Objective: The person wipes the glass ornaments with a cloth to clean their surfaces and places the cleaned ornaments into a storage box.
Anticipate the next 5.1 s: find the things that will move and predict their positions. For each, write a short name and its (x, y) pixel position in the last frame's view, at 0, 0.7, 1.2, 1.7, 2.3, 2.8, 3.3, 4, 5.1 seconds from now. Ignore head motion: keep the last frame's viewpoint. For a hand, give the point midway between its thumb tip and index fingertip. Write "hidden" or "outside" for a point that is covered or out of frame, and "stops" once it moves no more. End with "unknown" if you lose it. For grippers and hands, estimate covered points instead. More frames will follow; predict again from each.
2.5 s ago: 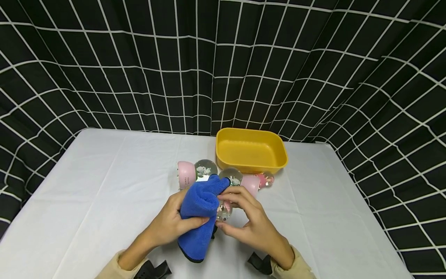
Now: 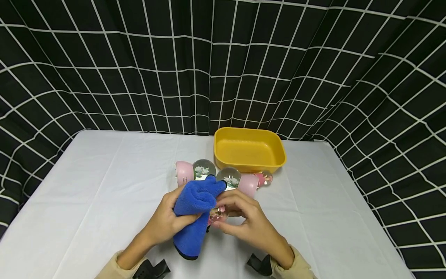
blue cleaning cloth: (195, 215) (193, 215) (194, 220) (193, 211) (180, 216) (173, 224) stops
small snow globe with dark pink base: (217, 215) (214, 221) (215, 223) (215, 220) (229, 198) (252, 168) (263, 155) (267, 155) (267, 157)
left hand: (207, 200) (205, 200) (206, 205) (200, 197) (187, 205) (181, 212) (183, 210) stops
right hand: (220, 215) (220, 223) (223, 229) (225, 228) (238, 200) (260, 169) (269, 154) stops

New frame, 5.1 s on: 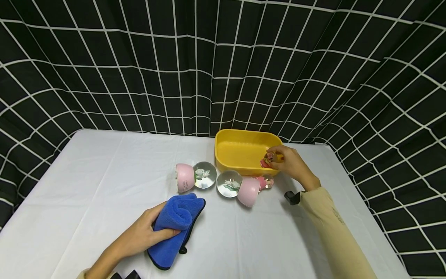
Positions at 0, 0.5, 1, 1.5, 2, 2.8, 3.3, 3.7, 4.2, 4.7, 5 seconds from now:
blue cleaning cloth: (174, 229) (174, 229) (175, 229) (175, 229) (175, 229) (174, 219) (183, 215) (187, 221) (185, 222) stops
large snow globe with pale pink base: (238, 188) (238, 188) (238, 188) (237, 187) (236, 189) (238, 199) (233, 214) (223, 220) (219, 219) (220, 224) (219, 224)
left hand: (186, 215) (186, 215) (187, 216) (186, 218) (186, 218) (180, 209) (186, 208) (197, 221) (198, 210) (191, 209) (197, 217)
right hand: (273, 158) (270, 166) (252, 185) (246, 192) (245, 194) (246, 203) (241, 217) (230, 223) (226, 222) (227, 226) (226, 227)

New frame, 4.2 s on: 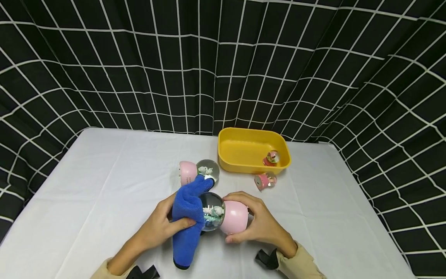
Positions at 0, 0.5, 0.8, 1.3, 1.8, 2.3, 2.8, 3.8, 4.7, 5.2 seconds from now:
large snow globe with pale pink base: (221, 215) (222, 220) (221, 219) (220, 219) (218, 226) (219, 225) (222, 218) (219, 223) (223, 213) (220, 218)
left hand: (200, 206) (194, 205) (200, 213) (201, 210) (194, 206) (194, 216) (194, 212) (194, 206) (194, 207) (204, 208)
right hand: (228, 219) (230, 223) (229, 223) (228, 222) (226, 229) (227, 229) (229, 221) (226, 227) (229, 218) (226, 221)

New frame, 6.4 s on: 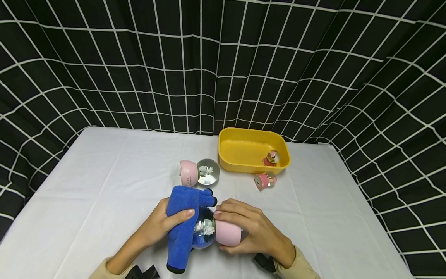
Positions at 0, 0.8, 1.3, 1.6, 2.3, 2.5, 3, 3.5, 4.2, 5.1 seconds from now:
blue cleaning cloth: (183, 223) (183, 221) (187, 215) (192, 212) (191, 218) (190, 219) (189, 223) (192, 227) (187, 227) (183, 227)
large snow globe with pale pink base: (214, 230) (221, 220) (224, 212) (225, 207) (218, 216) (218, 217) (214, 224) (213, 226) (211, 231) (212, 232)
right hand: (222, 233) (228, 223) (229, 217) (231, 212) (226, 220) (225, 221) (221, 225) (221, 229) (220, 233) (221, 237)

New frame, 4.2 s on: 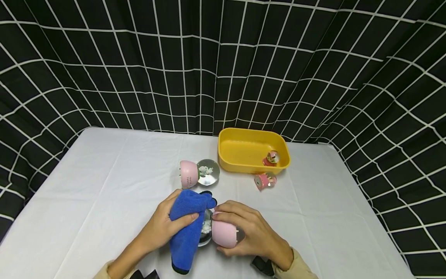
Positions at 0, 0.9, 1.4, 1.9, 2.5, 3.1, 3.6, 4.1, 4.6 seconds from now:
blue cleaning cloth: (187, 227) (183, 227) (183, 226) (183, 224) (194, 213) (196, 212) (194, 221) (195, 227) (194, 233)
large snow globe with pale pink base: (211, 231) (212, 233) (217, 227) (221, 216) (224, 206) (222, 209) (216, 218) (213, 227) (212, 233)
right hand: (220, 233) (221, 237) (226, 232) (230, 221) (231, 210) (230, 213) (224, 221) (219, 230) (219, 238)

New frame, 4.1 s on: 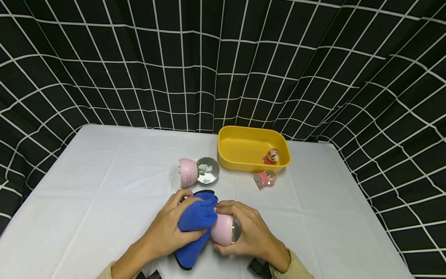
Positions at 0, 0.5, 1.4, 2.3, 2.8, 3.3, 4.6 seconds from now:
blue cleaning cloth: (195, 226) (193, 232) (185, 232) (178, 230) (174, 229) hidden (188, 221)
large snow globe with pale pink base: (213, 226) (212, 232) (208, 240) (209, 234) (214, 223) (215, 214) (222, 214)
right hand: (219, 229) (219, 237) (217, 248) (226, 240) (229, 230) (226, 227) (235, 216)

